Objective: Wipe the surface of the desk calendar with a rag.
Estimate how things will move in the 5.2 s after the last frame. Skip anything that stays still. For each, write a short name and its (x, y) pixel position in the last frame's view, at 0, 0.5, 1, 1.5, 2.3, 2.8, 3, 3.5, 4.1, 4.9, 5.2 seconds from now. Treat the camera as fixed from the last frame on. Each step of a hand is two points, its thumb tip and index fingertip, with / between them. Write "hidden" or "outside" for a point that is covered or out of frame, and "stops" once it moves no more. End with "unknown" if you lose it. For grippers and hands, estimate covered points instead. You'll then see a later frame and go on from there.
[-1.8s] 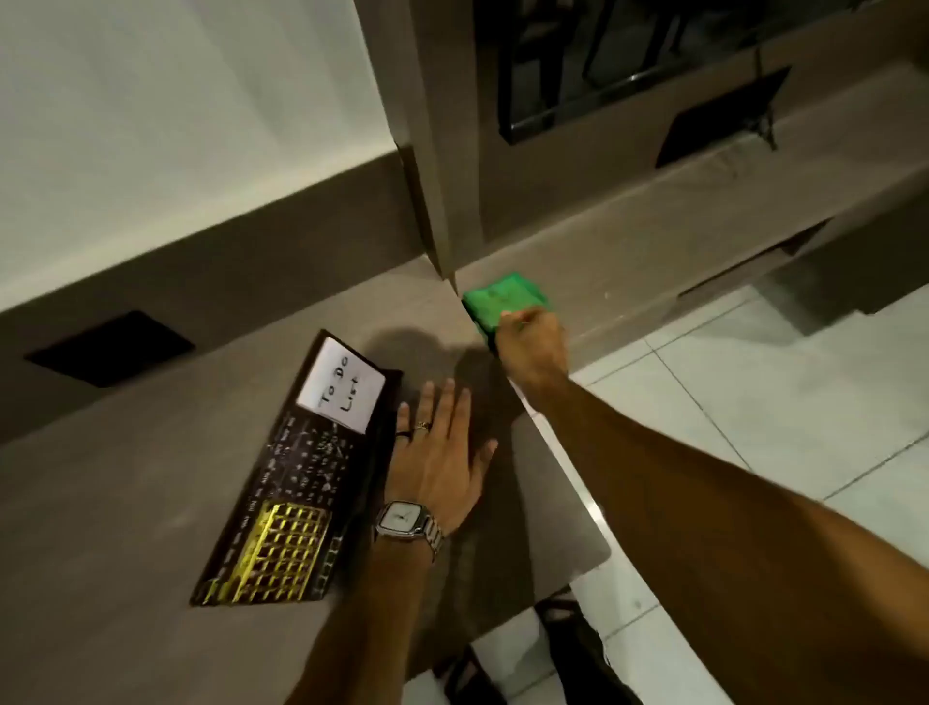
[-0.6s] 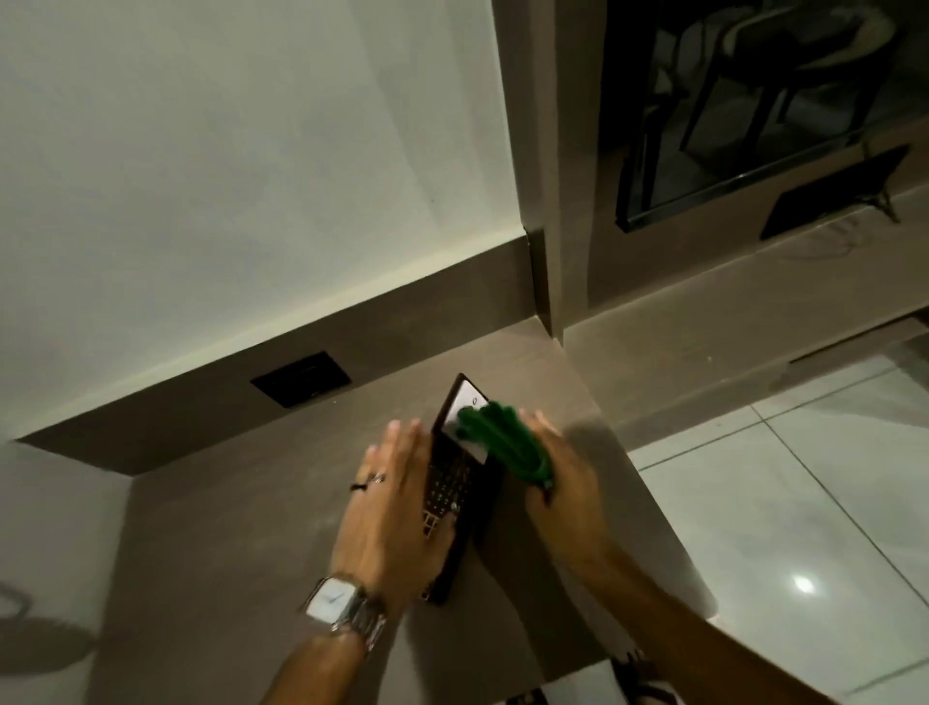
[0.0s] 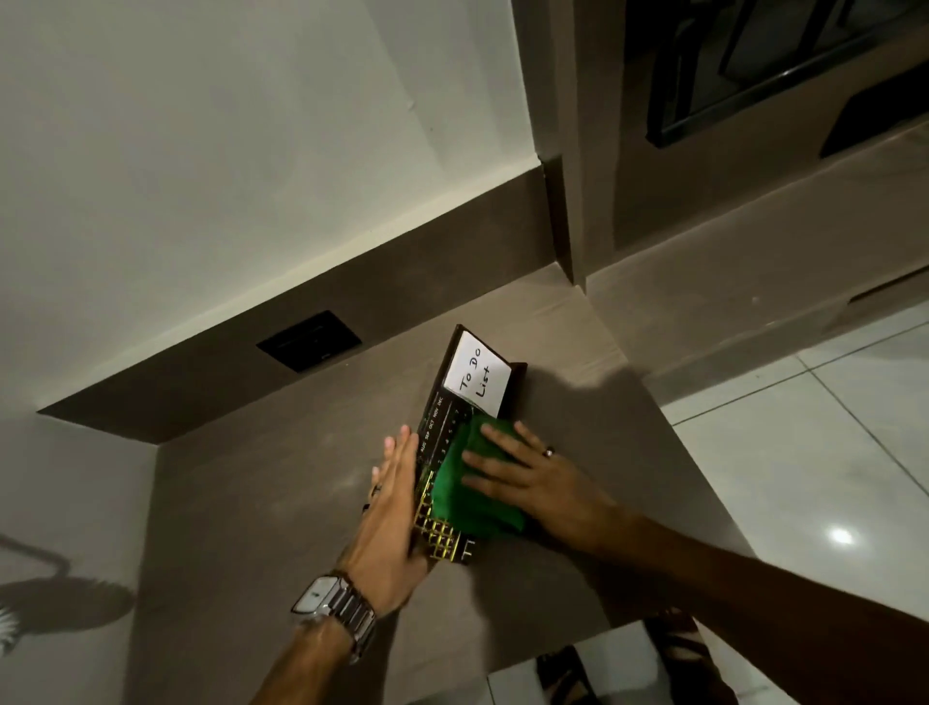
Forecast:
green rag: (476, 477) (469, 441) (505, 440) (488, 472) (515, 365) (516, 381) (492, 487) (502, 396) (443, 442) (463, 366) (489, 328)
right hand: (508, 507)/(460, 467) (497, 463)/(455, 421) (518, 463)/(491, 422) (507, 523)/(478, 488) (530, 361)/(517, 339) (531, 375)/(515, 350) (470, 532)/(461, 504) (523, 427)/(501, 381) (499, 474)/(454, 424) (490, 387)/(455, 358) (526, 342)/(493, 308)

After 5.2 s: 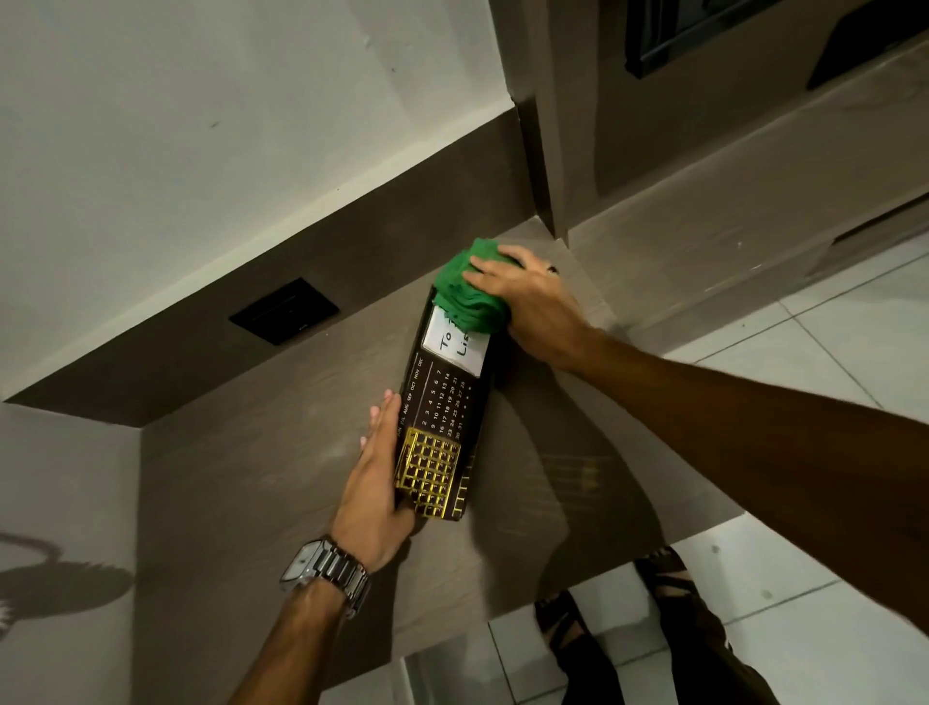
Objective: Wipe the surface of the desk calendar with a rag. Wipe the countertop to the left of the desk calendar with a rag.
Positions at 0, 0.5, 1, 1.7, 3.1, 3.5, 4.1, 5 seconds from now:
green rag: (469, 286) (504, 325) (463, 389) (450, 380) (463, 510) (610, 301) (611, 269) (616, 274)
brown and gold desk calendar: (441, 403) (442, 401) (441, 405) (436, 409) (443, 406) (425, 412) (425, 412) (448, 410)
left hand: (416, 501)/(392, 390) (421, 501)/(393, 389) (409, 500)/(395, 391) (414, 508)/(396, 393) (408, 503)/(389, 394) (540, 390)/(507, 330) (598, 416)/(560, 358) (434, 400)/(413, 349)
right hand: (507, 299)/(471, 265) (524, 337)/(502, 303) (479, 438)/(453, 381) (483, 428)/(436, 388) (510, 521)/(459, 481) (626, 326)/(616, 284) (622, 323)/(603, 266) (451, 331)/(419, 294)

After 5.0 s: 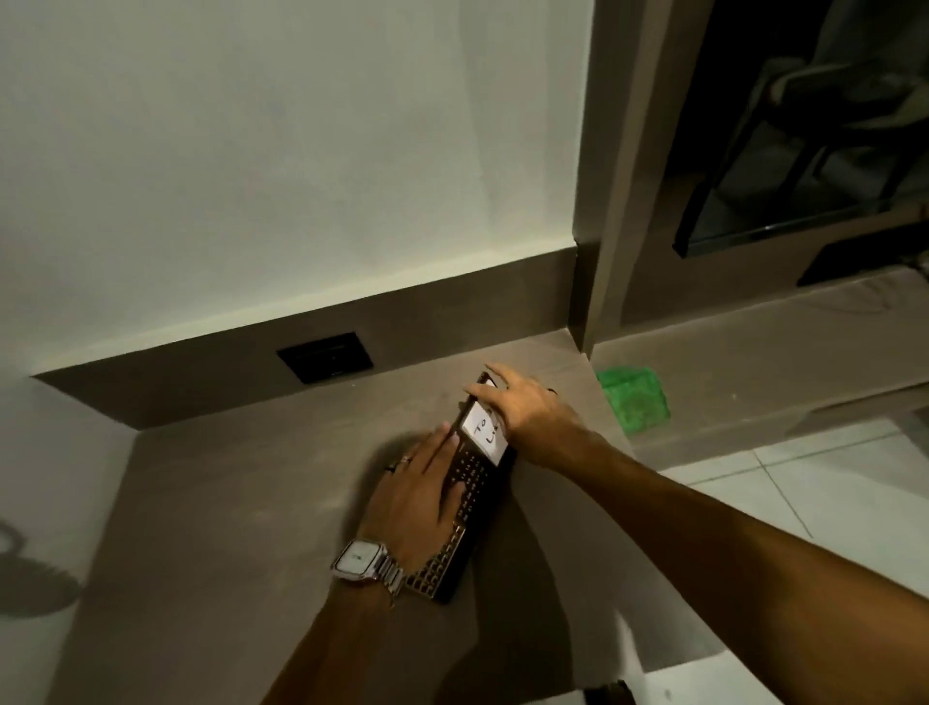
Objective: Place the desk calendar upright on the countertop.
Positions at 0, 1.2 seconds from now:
brown and gold desk calendar: (464, 487) (411, 447)
left hand: (464, 476)/(454, 425) (306, 439)/(309, 434)
right hand: (487, 415)/(467, 376) (486, 385)/(485, 381)

